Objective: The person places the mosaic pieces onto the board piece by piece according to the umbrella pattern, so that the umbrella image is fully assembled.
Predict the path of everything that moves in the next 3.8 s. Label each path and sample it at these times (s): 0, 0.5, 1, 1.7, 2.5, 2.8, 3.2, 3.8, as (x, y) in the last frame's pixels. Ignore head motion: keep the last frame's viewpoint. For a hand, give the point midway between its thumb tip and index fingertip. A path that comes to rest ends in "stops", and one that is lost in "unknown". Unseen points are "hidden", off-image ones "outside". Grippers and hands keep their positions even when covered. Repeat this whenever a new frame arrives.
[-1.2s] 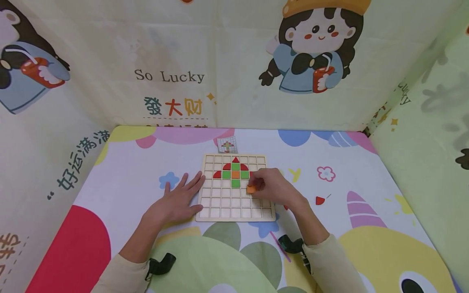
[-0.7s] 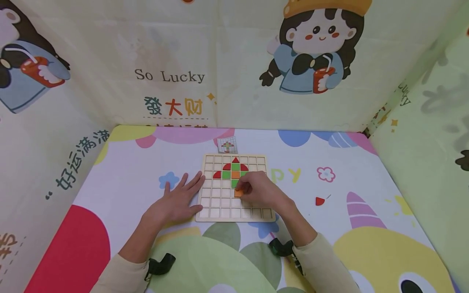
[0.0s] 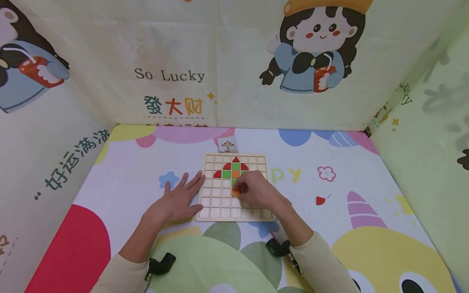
right hand: (234, 195) (235, 195) (234, 196) (242, 194) (272, 192) (286, 194) (303, 196) (321, 202)

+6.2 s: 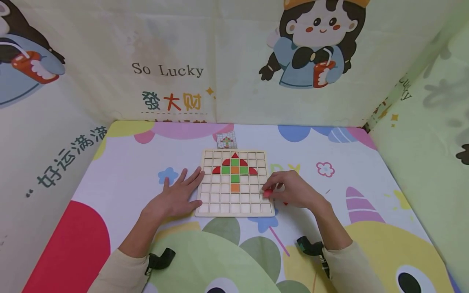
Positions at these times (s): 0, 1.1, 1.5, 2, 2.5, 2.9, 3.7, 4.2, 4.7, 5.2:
red quarter-circle mosaic tile: (267, 194) (238, 198) (238, 197) (236, 197) stops
right hand: (265, 196) (235, 202) (235, 200) stops

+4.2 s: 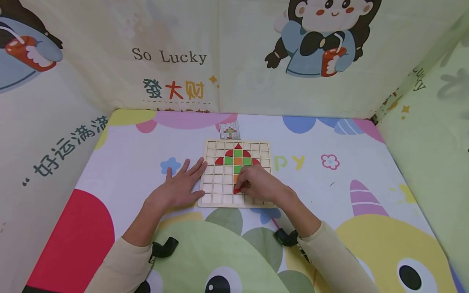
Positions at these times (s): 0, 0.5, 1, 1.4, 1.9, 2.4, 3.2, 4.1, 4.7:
red quarter-circle mosaic tile: hidden hidden hidden hidden hidden (290, 192) (289, 190) (285, 187) (255, 187)
right hand: (237, 192) (237, 192) (236, 191) (236, 191) (247, 187) (281, 186) (291, 192) (286, 189) (254, 191)

